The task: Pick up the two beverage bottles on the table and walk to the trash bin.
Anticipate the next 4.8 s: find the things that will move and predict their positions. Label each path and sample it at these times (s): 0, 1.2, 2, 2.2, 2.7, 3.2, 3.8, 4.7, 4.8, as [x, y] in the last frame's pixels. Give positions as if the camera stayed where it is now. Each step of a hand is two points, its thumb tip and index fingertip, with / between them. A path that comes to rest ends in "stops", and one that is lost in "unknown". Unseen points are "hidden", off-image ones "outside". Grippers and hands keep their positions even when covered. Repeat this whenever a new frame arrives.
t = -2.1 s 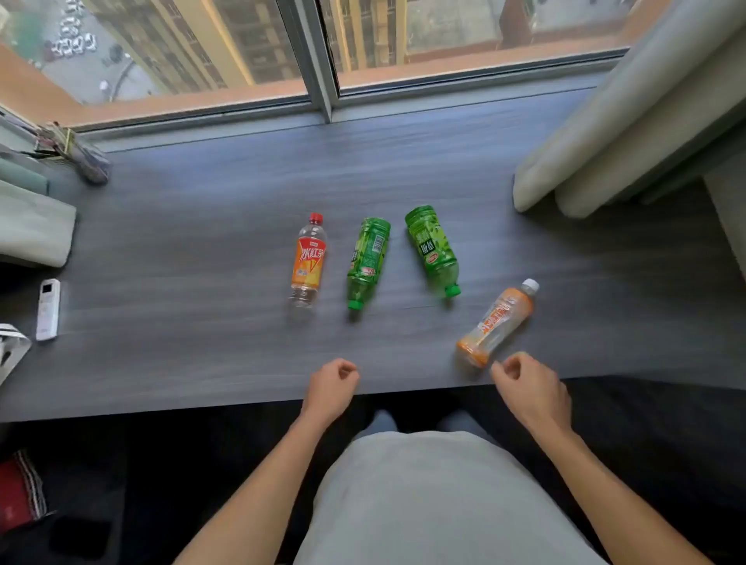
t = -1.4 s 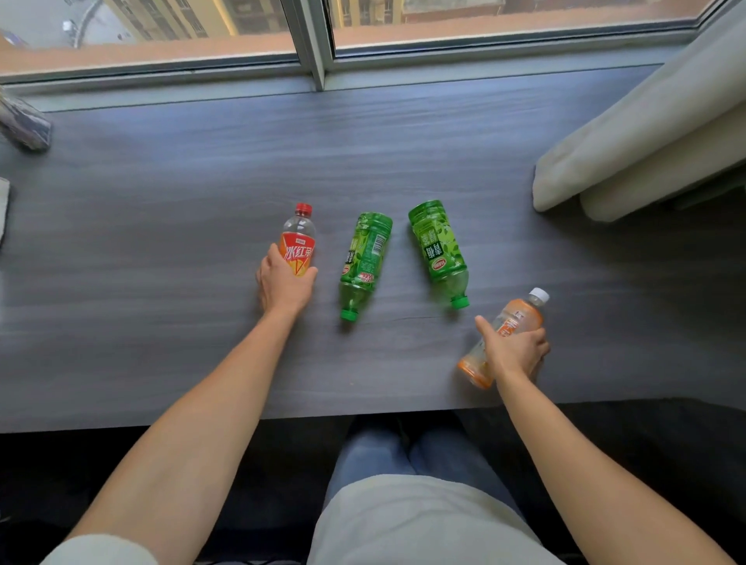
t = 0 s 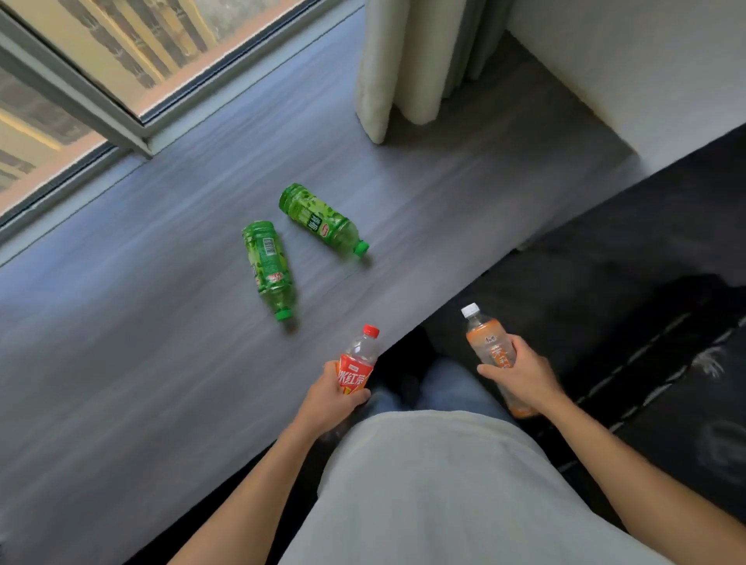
red-capped iced tea bottle: [353, 375] [536, 310] outside outside outside outside outside outside outside
white-capped orange drink bottle: [499, 359] [738, 412] outside outside outside outside outside outside outside
left hand: [369, 392]/[348, 373] [549, 332]/[529, 304] outside outside outside outside outside outside outside
right hand: [478, 369]/[495, 349] [723, 398]/[727, 407] outside outside outside outside outside outside outside

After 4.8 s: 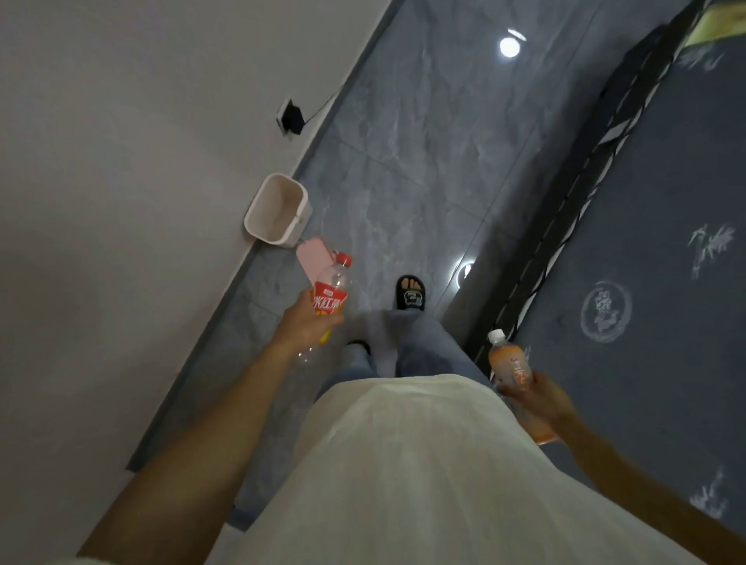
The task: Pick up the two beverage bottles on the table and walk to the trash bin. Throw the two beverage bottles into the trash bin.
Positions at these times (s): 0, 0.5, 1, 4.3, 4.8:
red-capped iced tea bottle: [325, 305] [320, 343] [297, 282] [284, 218] [284, 218]
white-capped orange drink bottle: [519, 383] [467, 220] [411, 160] [278, 214] [278, 214]
left hand: [342, 317]/[328, 304] [340, 345]/[316, 343] [313, 273]/[287, 282] [291, 224]/[291, 220] [339, 266]/[342, 266]
right hand: [496, 385]/[514, 380] [447, 222]/[468, 209] [394, 160]/[419, 146] [311, 205]/[300, 205] [359, 174]/[360, 180]

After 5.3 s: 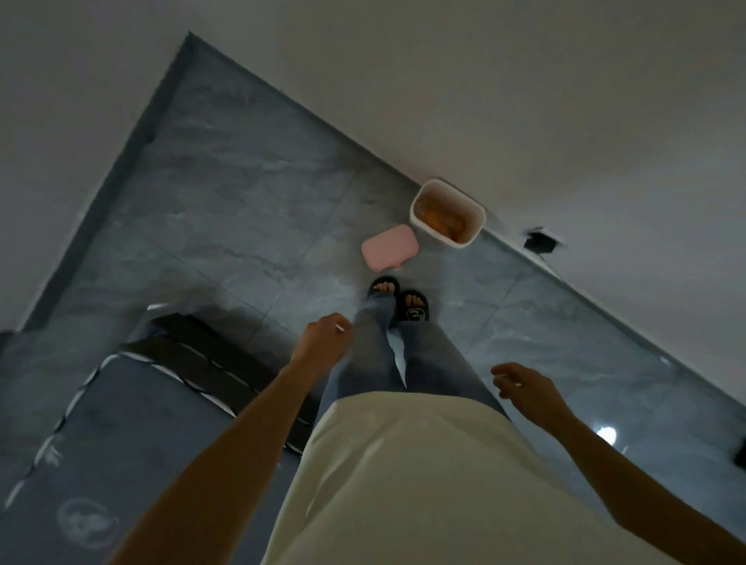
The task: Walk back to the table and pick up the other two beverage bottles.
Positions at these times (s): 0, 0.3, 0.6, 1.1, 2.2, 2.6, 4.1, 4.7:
left hand: [347, 331]/[347, 327] [325, 391]/[326, 390] [314, 474]/[325, 478] [209, 439]/[219, 433] [77, 395]/[92, 392] outside outside outside
right hand: [499, 379]/[495, 375] [499, 347]/[498, 346] [383, 306]/[385, 303] [283, 299]/[291, 304] outside outside outside outside

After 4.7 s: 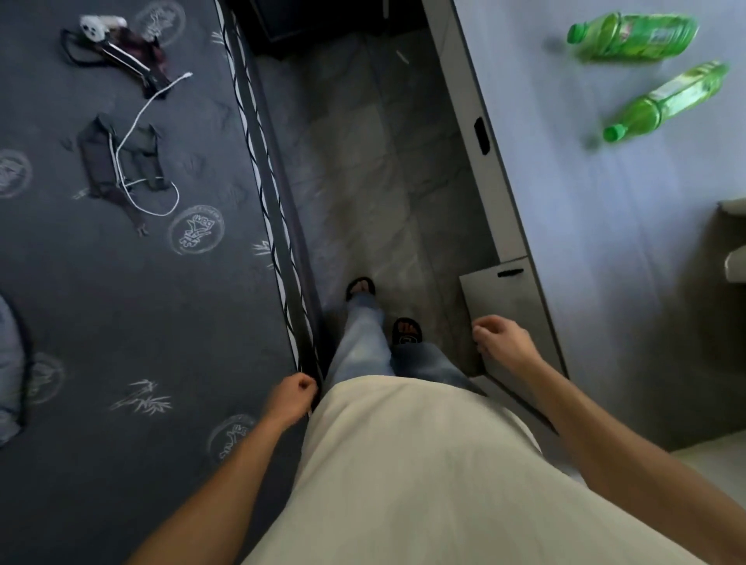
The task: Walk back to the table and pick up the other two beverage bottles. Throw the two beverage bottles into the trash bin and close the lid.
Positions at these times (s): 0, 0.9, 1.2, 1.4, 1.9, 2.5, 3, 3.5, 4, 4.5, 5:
green tea bottle: [635, 36] [635, 36] [635, 36] [635, 36] [635, 36] [653, 33] [621, 20] [520, 42] [523, 163] [483, 277] [509, 321]
green tea bottle: [668, 100] [668, 100] [668, 100] [668, 100] [668, 100] [679, 93] [650, 117] [542, 191] [358, 238] [300, 312] [362, 465]
left hand: [312, 386]/[316, 388] [399, 127]/[399, 140] [411, 103]/[410, 117] [397, 93]/[400, 104] [553, 8]/[555, 18] [645, 53]/[654, 14] [615, 38]/[617, 18] [508, 55]/[525, 41] [503, 157]/[528, 163] [462, 271]/[491, 284] [488, 325]/[517, 325]
right hand: [476, 331]/[471, 330] [471, 286]/[468, 289] [498, 225]/[493, 225] [524, 167]/[517, 169] [617, 97]/[632, 106] [658, 78]/[689, 112] [630, 106]/[647, 133] [531, 168]/[545, 201] [367, 212]/[355, 244] [315, 293]/[302, 305] [378, 452]/[357, 464]

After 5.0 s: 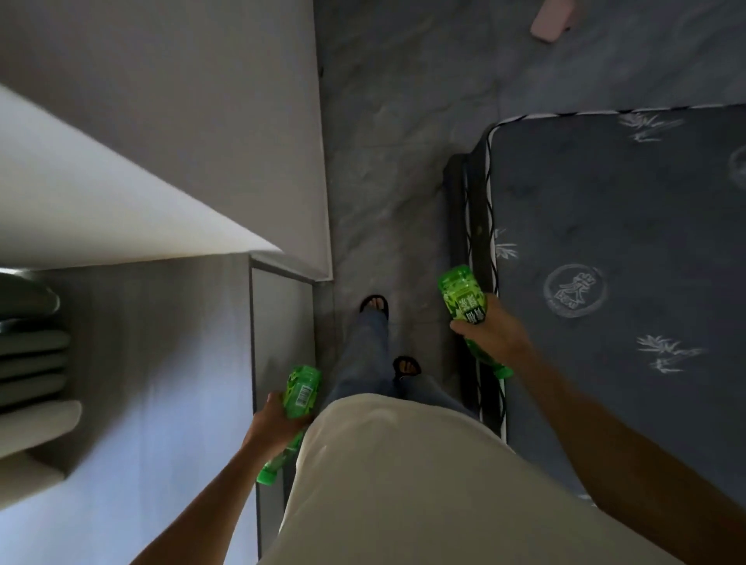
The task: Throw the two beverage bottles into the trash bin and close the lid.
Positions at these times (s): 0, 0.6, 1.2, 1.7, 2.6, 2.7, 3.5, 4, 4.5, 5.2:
green tea bottle: [294, 410] [359, 189] [321, 142] outside outside outside outside outside outside outside
green tea bottle: [469, 309] [517, 293] [504, 74] [506, 66] outside outside outside outside outside outside
left hand: [315, 415]/[286, 398] [380, 195]/[353, 187] [343, 145]/[318, 142] outside outside outside outside outside outside outside
right hand: [452, 325]/[472, 306] [502, 302]/[518, 301] [485, 71]/[504, 77] [487, 57]/[507, 72] outside outside outside outside outside outside

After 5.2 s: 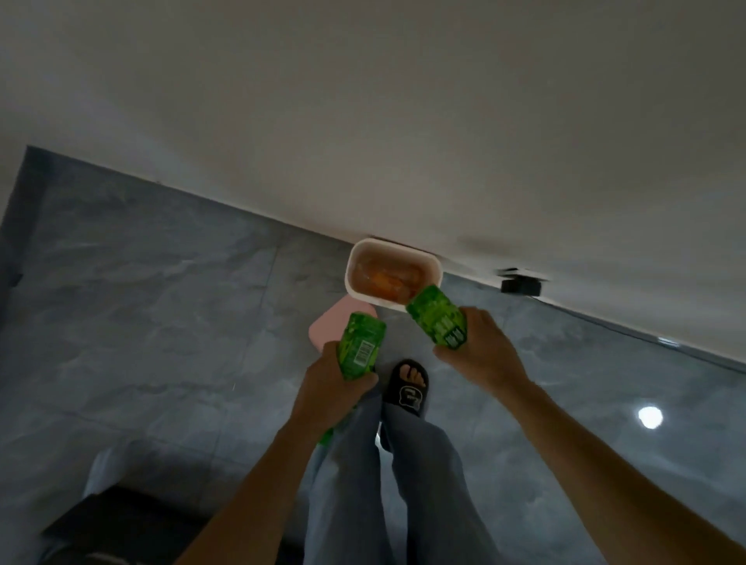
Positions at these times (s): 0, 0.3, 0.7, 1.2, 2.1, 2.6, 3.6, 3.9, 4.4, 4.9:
green tea bottle: [356, 358] [359, 324] [367, 311] [390, 273] [404, 287] [404, 287] [404, 287] [404, 287] hidden hidden
green tea bottle: [445, 325] [397, 276] [382, 268] [388, 266] [388, 266] [388, 266] [388, 266] [388, 266] hidden hidden
pink trash bin lid: [337, 323] [337, 323] [337, 323] [337, 323] [337, 323] [343, 323] [331, 331] [358, 297] [397, 275] [395, 274]
left hand: [377, 375]/[350, 352] [372, 336]/[354, 318] [378, 322]/[365, 305] [390, 293]/[381, 264] [387, 287]/[388, 275] [352, 348]/[349, 341] [328, 354]/[333, 344] [368, 316]/[379, 298] [393, 301]/[399, 283] [384, 306]/[395, 279]
right hand: [436, 352]/[454, 324] [391, 295]/[408, 266] [381, 287]/[391, 259] [397, 311]/[397, 293] [404, 314]/[397, 301] [374, 340]/[362, 330] [339, 364]/[343, 353] [362, 329]/[370, 319] [392, 305]/[386, 301] [384, 304]/[381, 301]

